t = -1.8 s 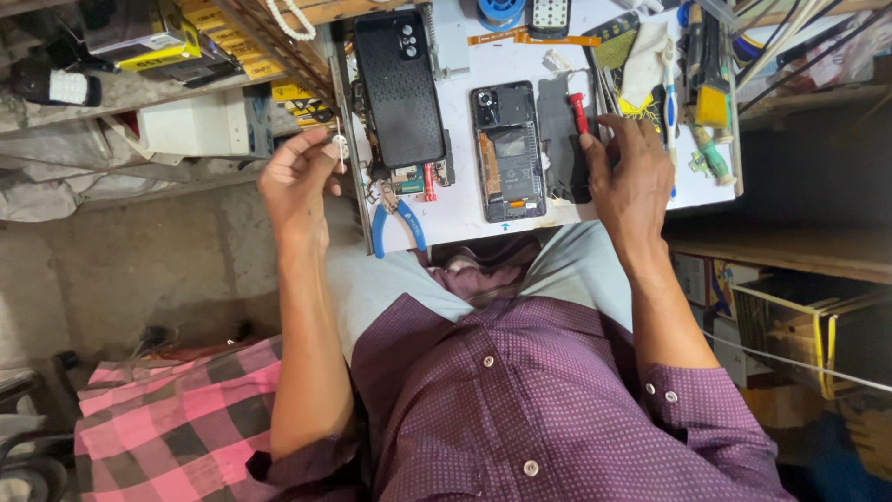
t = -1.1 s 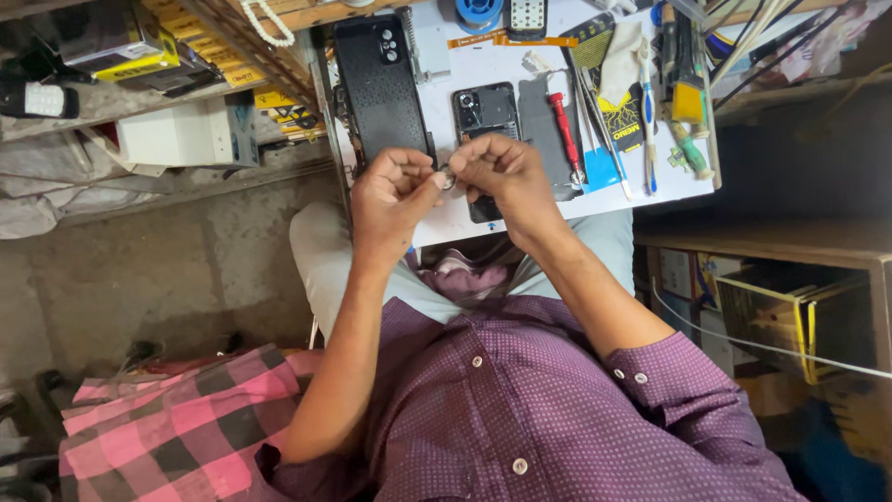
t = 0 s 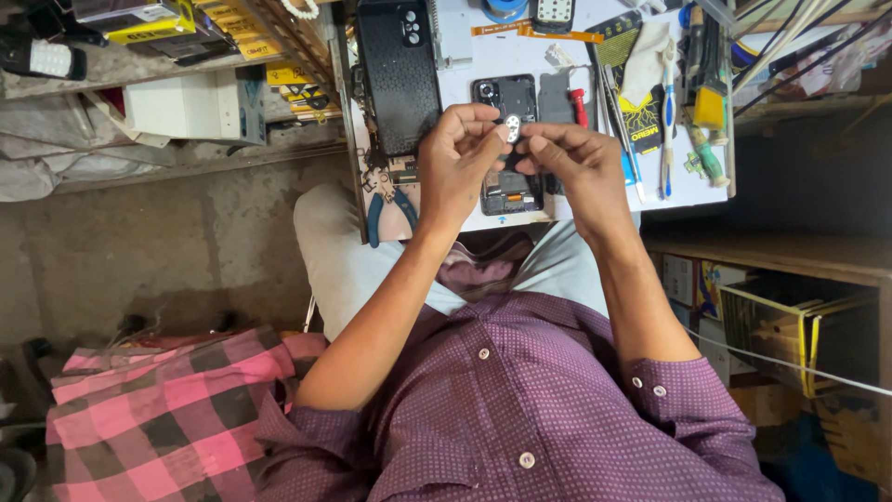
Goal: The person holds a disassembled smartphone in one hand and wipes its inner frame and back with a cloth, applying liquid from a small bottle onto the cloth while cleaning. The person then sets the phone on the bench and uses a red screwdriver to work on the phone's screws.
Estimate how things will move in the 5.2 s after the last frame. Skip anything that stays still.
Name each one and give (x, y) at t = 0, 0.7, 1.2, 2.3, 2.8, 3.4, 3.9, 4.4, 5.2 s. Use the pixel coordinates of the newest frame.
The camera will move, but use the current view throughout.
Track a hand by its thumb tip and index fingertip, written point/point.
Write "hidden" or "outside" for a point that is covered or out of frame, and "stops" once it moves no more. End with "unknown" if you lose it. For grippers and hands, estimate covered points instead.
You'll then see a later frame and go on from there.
small round silver magnet: (511, 130) (526, 133) (526, 134) (594, 142) (628, 144) (603, 152) (583, 159) (556, 170) (519, 191)
left hand: (504, 134)/(496, 119) (512, 136)/(518, 120) (518, 145)/(514, 128) (551, 146)/(545, 137) (507, 131)/(502, 128) (464, 179)/(462, 185) (452, 183)/(463, 176) (459, 185)/(461, 180) (497, 187)/(496, 179)
right hand: (536, 141)/(526, 131) (541, 139)/(531, 129) (534, 144)/(529, 132) (608, 145)/(600, 139) (641, 152)/(636, 144) (614, 157)/(609, 151) (595, 164)/(589, 159) (570, 175)/(564, 169) (535, 193)/(526, 184)

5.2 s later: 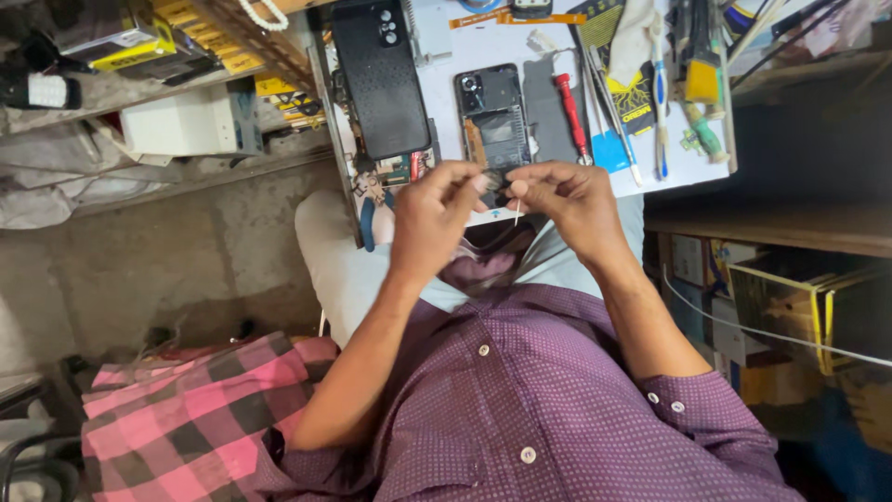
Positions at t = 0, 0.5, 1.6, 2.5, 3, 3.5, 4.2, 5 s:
small round silver magnet: (505, 185) hidden hidden hidden hidden (595, 142) (455, 197) (509, 186)
red screwdriver: (571, 114) (571, 114) (571, 114) (571, 114) (568, 108) (613, 90) (501, 193) (558, 178)
left hand: (480, 184)/(478, 175) (334, 119)/(326, 124) (340, 142)/(333, 151) (329, 117)/(320, 144) (322, 168)/(314, 179) (371, 195)/(364, 198) (367, 195)/(362, 196) (485, 197)/(488, 182)
right hand: (520, 186)/(512, 177) (525, 178)/(523, 163) (507, 141)/(509, 114) (638, 135)/(641, 133) (564, 134)/(556, 102) (598, 108)/(618, 40) (492, 201)/(515, 194) (562, 173)/(581, 157)

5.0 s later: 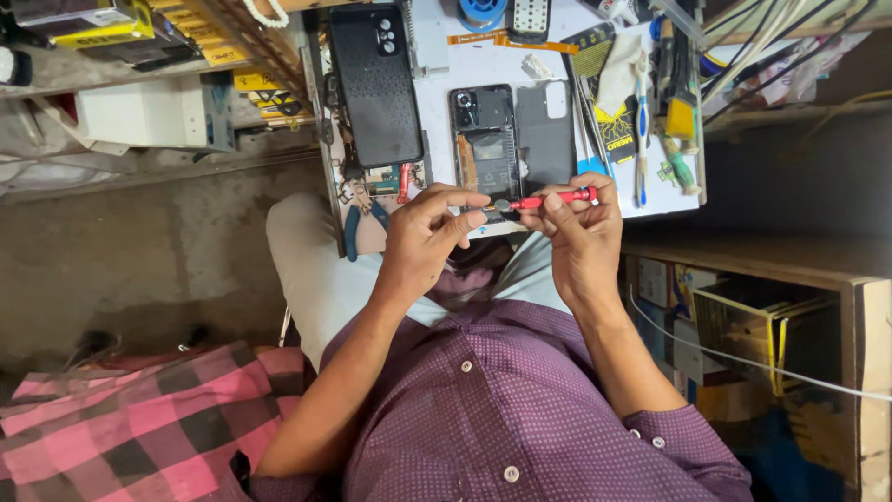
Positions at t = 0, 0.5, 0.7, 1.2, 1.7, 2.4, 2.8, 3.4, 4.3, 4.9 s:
small round silver magnet: (502, 206) (500, 216) (503, 219) (509, 158) (449, 123) (467, 134) (476, 140) (495, 175) (466, 148) (444, 128)
red screwdriver: (548, 201) (552, 211) (556, 211) (556, 144) (472, 102) (455, 109) (499, 112) (530, 155) (504, 116) (457, 112)
left hand: (480, 216)/(483, 201) (482, 223)/(480, 215) (486, 227)/(484, 217) (485, 216)/(459, 163) (486, 224)/(454, 172) (485, 224)/(455, 179) (446, 175)/(434, 152) (474, 192)/(471, 184) (479, 230)/(447, 176) (478, 230)/(447, 177)
right hand: (554, 197)/(572, 183) (551, 211)/(574, 194) (555, 215)/(580, 195) (560, 142)/(615, 102) (477, 104)/(503, 48) (464, 112)/(472, 66) (515, 94)/(538, 57) (545, 144)/(580, 110) (510, 109)/(548, 69) (469, 104)/(488, 56)

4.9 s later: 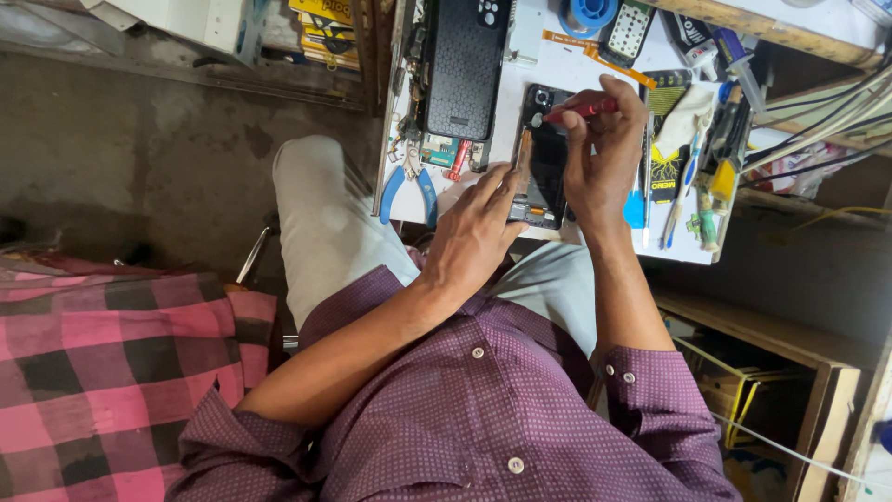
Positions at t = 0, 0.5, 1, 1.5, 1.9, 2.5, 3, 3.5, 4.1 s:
small round silver magnet: (537, 121) hidden hidden hidden hidden hidden (518, 188) (505, 192) (514, 191)
red screwdriver: (577, 110) (558, 100) (561, 98) (562, 102) (555, 102) (628, 121) (565, 194) (549, 202) (560, 203)
left hand: (525, 227)/(515, 169) (523, 228)/(514, 171) (520, 229)/(511, 173) (519, 231)/(513, 176) (521, 231)/(513, 176) (521, 224)/(514, 176) (412, 143)/(411, 116) (428, 154)/(432, 130) (449, 167)/(448, 150)
right hand: (567, 106)/(609, 68) (555, 99)/(579, 64) (558, 101)/(583, 64) (546, 104)/(580, 69) (544, 107)/(568, 71) (603, 121)/(673, 96) (563, 198)/(590, 187) (546, 207)/(567, 203) (557, 206)/(583, 201)

